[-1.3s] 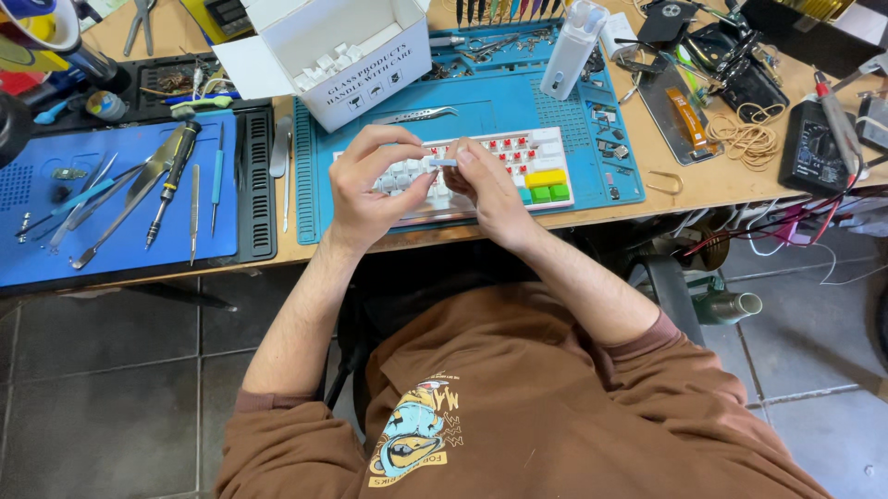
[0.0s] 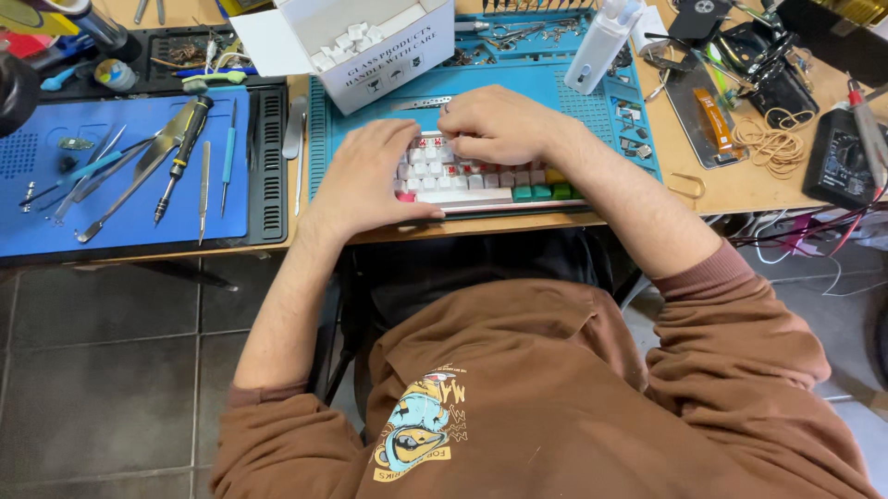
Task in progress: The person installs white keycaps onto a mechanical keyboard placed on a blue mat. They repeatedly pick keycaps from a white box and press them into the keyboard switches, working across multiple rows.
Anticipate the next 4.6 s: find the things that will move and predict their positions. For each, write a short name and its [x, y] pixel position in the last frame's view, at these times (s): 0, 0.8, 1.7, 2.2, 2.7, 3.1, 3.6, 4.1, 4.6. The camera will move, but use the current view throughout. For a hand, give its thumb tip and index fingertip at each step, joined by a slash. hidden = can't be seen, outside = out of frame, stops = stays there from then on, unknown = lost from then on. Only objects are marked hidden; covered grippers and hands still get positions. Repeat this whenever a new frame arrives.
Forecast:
light blue keycap puller: hidden [450, 87] [479, 129] [499, 122] [476, 113] [458, 106] [434, 98] [475, 124] [510, 103]
white keycap: hidden [443, 90] [462, 129] [388, 42] hidden hidden hidden hidden hidden
white keycap: hidden hidden hidden hidden hidden [412, 144] [427, 102] [459, 128] [411, 62]
left hand: [441, 216]/[419, 128] [444, 223]/[423, 137] [474, 137]/[464, 123] [399, 54]/[384, 44] [415, 140]/[404, 109] [436, 219]/[407, 132] [437, 219]/[408, 130] [467, 138]/[462, 115] [416, 71]/[406, 57]
right hand: [456, 145]/[478, 142] [456, 88]/[490, 85] [491, 113]/[487, 142] [516, 113]/[521, 146] [445, 142]/[472, 147] [434, 150]/[455, 144] [441, 90]/[470, 96] [486, 103]/[482, 136] [531, 90]/[528, 128]

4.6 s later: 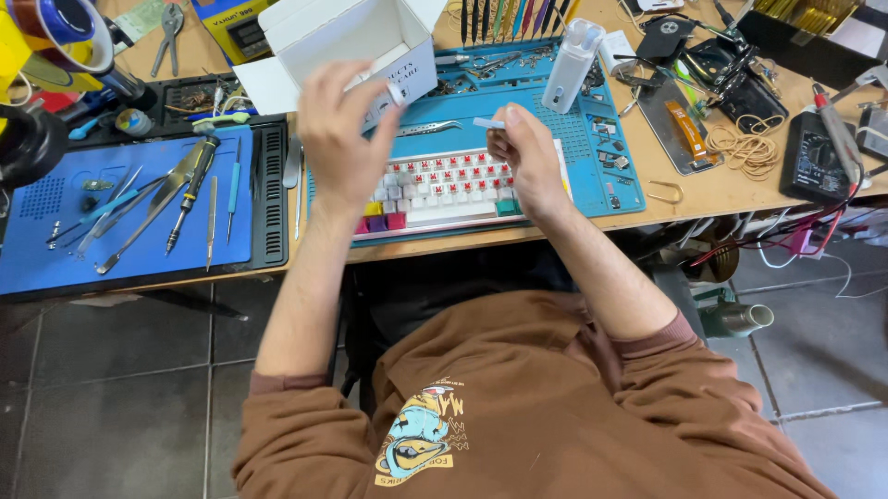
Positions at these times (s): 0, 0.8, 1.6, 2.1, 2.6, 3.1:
light blue keycap puller: [488, 123] hidden hidden [412, 151] [423, 159] hidden
white keycap: hidden [389, 173] [389, 173] [398, 155] [403, 179] [344, 77]
left hand: [401, 100]/[390, 88] [421, 245]/[392, 155] [418, 243]/[394, 156] [405, 179]/[384, 142] [409, 182]/[408, 166] [336, 73]/[317, 51]
right hand: [506, 111]/[507, 145] [403, 171]/[421, 169] [398, 168]/[417, 165] [424, 129]/[403, 139] [444, 143]/[430, 175] [422, 150]/[445, 173]

